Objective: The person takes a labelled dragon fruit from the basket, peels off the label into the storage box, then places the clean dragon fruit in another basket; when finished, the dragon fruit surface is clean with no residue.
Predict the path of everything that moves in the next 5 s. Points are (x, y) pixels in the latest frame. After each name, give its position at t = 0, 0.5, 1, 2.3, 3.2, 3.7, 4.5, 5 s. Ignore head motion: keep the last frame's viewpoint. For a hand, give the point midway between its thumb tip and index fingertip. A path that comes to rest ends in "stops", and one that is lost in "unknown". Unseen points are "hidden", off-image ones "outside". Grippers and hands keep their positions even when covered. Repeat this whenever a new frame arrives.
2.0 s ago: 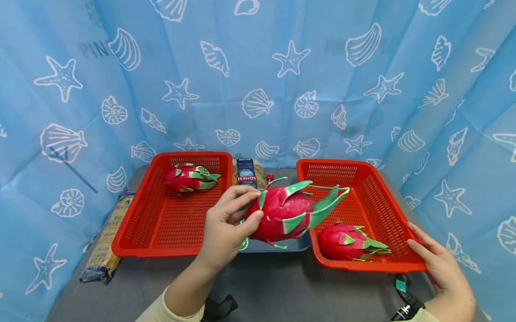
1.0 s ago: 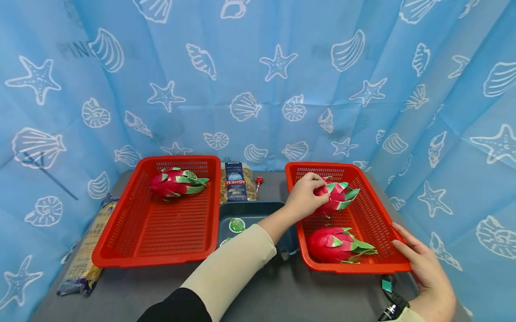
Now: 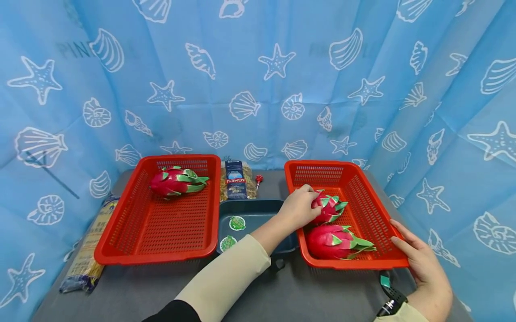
left hand: (326, 203) (316, 202) (251, 217) (190, 222) (110, 245) stops
right hand: (396, 226) (394, 227) (397, 226) (415, 228) (369, 205) (322, 198) (230, 166) (176, 160)

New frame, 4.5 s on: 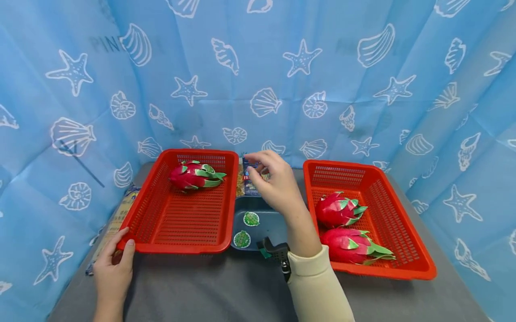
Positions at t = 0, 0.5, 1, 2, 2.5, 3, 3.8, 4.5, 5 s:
red dragon fruit: (193, 176) (193, 176) (186, 175) (185, 176) (179, 182) (171, 170) (214, 164) (263, 240) (266, 278)
right hand: (252, 164) (197, 155) (188, 168) (182, 170) (176, 173) (173, 161) (220, 151) (271, 234) (271, 274)

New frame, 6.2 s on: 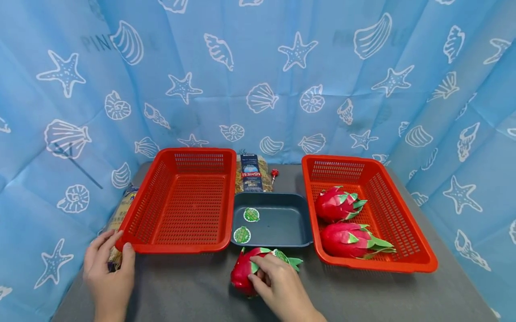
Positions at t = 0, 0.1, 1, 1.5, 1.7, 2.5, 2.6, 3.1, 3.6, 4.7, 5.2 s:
round green sticker label: (280, 256) (279, 256) (279, 255) (279, 254) (279, 254) (275, 256) (274, 256) (272, 256) (274, 257) (266, 222) (264, 219)
left hand: (129, 237) (134, 238) (237, 264) (255, 269) (255, 267) (247, 269) (245, 269) (242, 273) (246, 276) (239, 276) (235, 275)
right hand: (252, 270) (252, 270) (255, 266) (261, 261) (263, 259) (291, 258) (291, 258) (286, 256) (286, 254) (279, 221) (275, 217)

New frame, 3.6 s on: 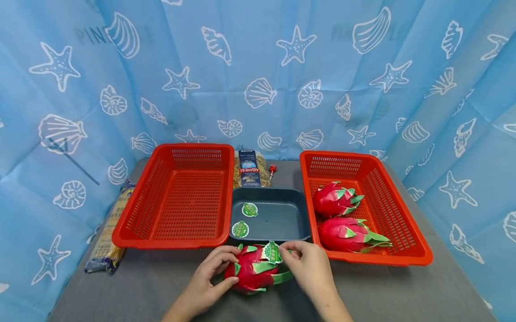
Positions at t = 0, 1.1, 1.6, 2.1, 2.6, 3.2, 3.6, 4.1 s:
round green sticker label: (272, 252) (265, 218) (262, 215) (262, 225) stops
left hand: (244, 271) (237, 272) (234, 270) stops
right hand: (284, 249) (278, 216) (273, 213) (271, 228) (275, 230) (267, 220) (291, 212) (355, 197)

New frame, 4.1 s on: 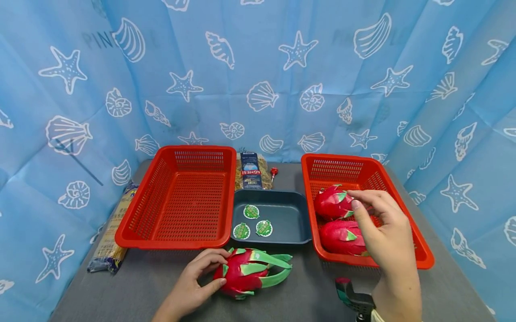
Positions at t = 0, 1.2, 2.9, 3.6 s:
red dragon fruit: (248, 273) (249, 272) (328, 131) (336, 172)
left hand: (234, 271) (237, 272) (323, 128) (341, 165)
right hand: (355, 199) (426, 228) unknown

